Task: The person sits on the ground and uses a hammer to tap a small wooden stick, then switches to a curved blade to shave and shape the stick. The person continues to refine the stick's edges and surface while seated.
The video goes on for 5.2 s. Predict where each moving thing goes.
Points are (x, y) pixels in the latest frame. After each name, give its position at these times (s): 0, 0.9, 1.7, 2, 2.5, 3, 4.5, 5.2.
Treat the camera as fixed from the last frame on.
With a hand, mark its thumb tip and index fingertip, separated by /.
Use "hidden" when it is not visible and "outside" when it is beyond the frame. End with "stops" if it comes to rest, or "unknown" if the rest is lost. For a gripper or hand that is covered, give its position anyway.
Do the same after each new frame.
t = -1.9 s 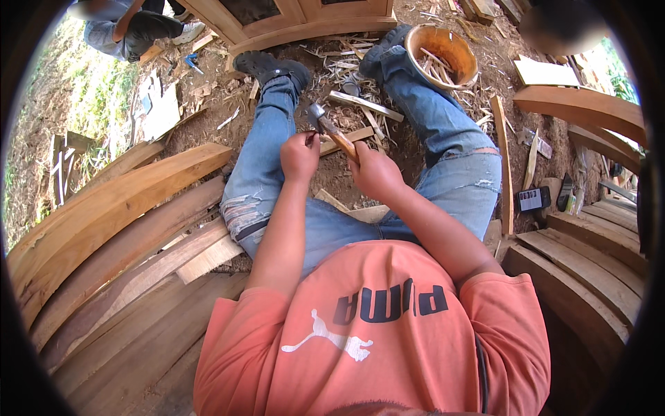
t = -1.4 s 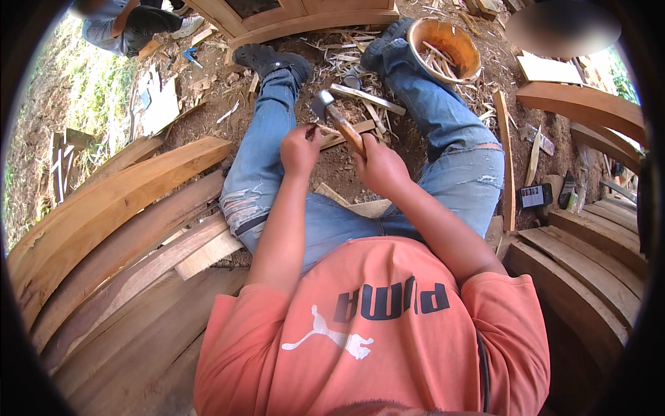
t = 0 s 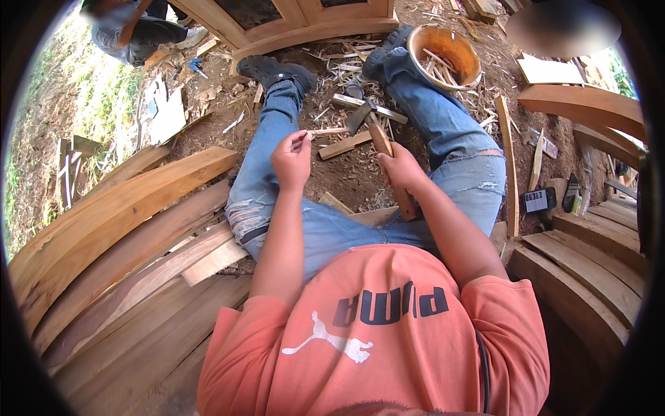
thin wooden stick: (327, 131) (324, 164) (328, 145) (330, 145) (310, 145) (306, 178) (354, 168) (340, 148)
left hand: (308, 136)/(304, 134) (289, 173)/(287, 160) (300, 180)/(297, 175) (296, 178)/(290, 173) (275, 171)/(273, 166) (245, 156)/(245, 144) (357, 184)/(362, 171) (330, 161)/(329, 153)
right hand: (378, 156)/(381, 157) (376, 152)/(379, 151) (374, 152)/(378, 152) (374, 153)/(378, 153) (379, 158)/(379, 160) (380, 159)/(386, 161) (384, 151)/(385, 150) (385, 169)/(384, 151)

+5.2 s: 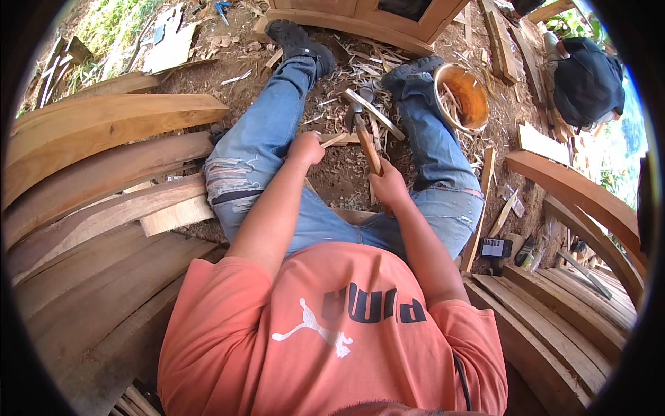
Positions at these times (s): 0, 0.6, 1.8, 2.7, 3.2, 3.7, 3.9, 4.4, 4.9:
small hatchet with wooden handle: (367, 146) (351, 145) (345, 154) (339, 147) (348, 143) (341, 144) (351, 152) (351, 137) (340, 152)
thin wooden stick: (331, 140) (323, 131) (317, 132) stops
left hand: (318, 149)/(318, 142) (318, 129)/(316, 124) (312, 126)/(304, 127) stops
right hand: (371, 174)/(375, 158) (360, 173)/(366, 157) (354, 176)/(361, 167) (349, 172)/(359, 170) (354, 169)/(362, 166) (350, 174)/(359, 171) (357, 171)/(365, 172) (355, 164)/(362, 162) (349, 176)/(358, 175)

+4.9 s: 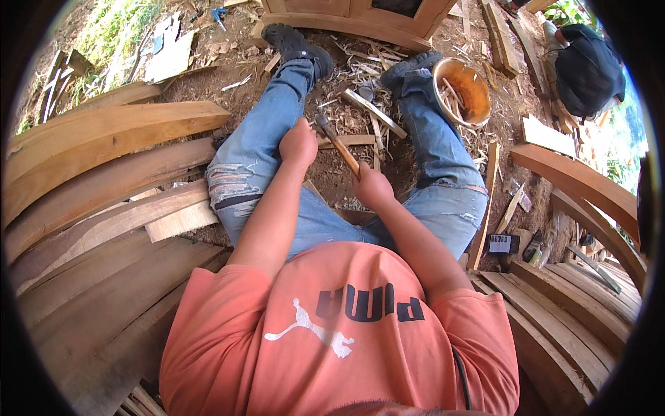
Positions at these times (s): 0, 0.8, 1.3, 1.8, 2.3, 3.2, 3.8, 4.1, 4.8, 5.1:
small hatchet with wooden handle: (344, 153) (350, 155) (342, 147) (346, 144) (355, 149) (361, 151) (387, 160) (372, 173) stops
thin wooden stick: (319, 135) (319, 137) (321, 137) (325, 138) (320, 135) (322, 137) (343, 127) (376, 116) (403, 101) (401, 107)
left hand: (312, 130)/(305, 129) (312, 132)/(305, 131) (311, 131)/(304, 129) (315, 130)/(306, 128) (311, 132)/(304, 129) (311, 130)/(307, 130) (335, 123)/(330, 118) (357, 118)/(355, 114) (359, 121)/(365, 116) (363, 126)/(361, 121)
right hand: (354, 177)/(362, 176) (358, 176)/(366, 175) (353, 174)/(363, 171) (355, 174)/(364, 171) (362, 173)/(369, 170) (364, 171)/(372, 169) (386, 174)/(393, 172) (394, 152)/(396, 148) (406, 101)/(399, 102) (408, 107)/(405, 107)

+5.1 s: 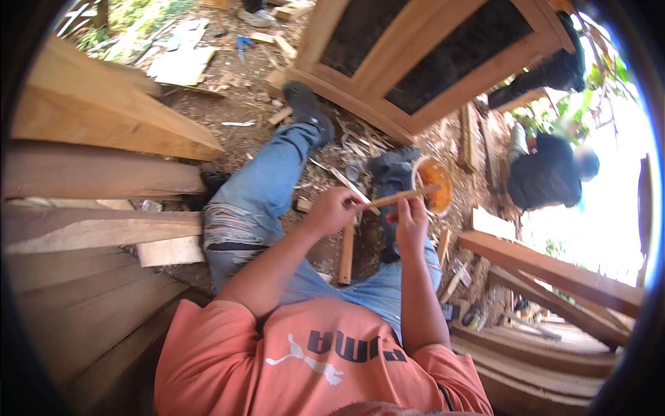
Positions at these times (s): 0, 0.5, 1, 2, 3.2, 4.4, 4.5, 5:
thin wooden stick: (397, 198) (395, 204) (378, 239) (360, 244) stops
left hand: (363, 207)/(360, 202) (367, 225)/(365, 217) (268, 183)/(253, 166) (224, 96)/(201, 78) (206, 102)/(192, 101) (211, 91)/(192, 74) (211, 93)/(191, 75) (243, 160)/(223, 160)
right hand: (402, 199)/(398, 198) (397, 206)/(395, 202) (378, 240)/(377, 241) (364, 243)/(361, 240) stops

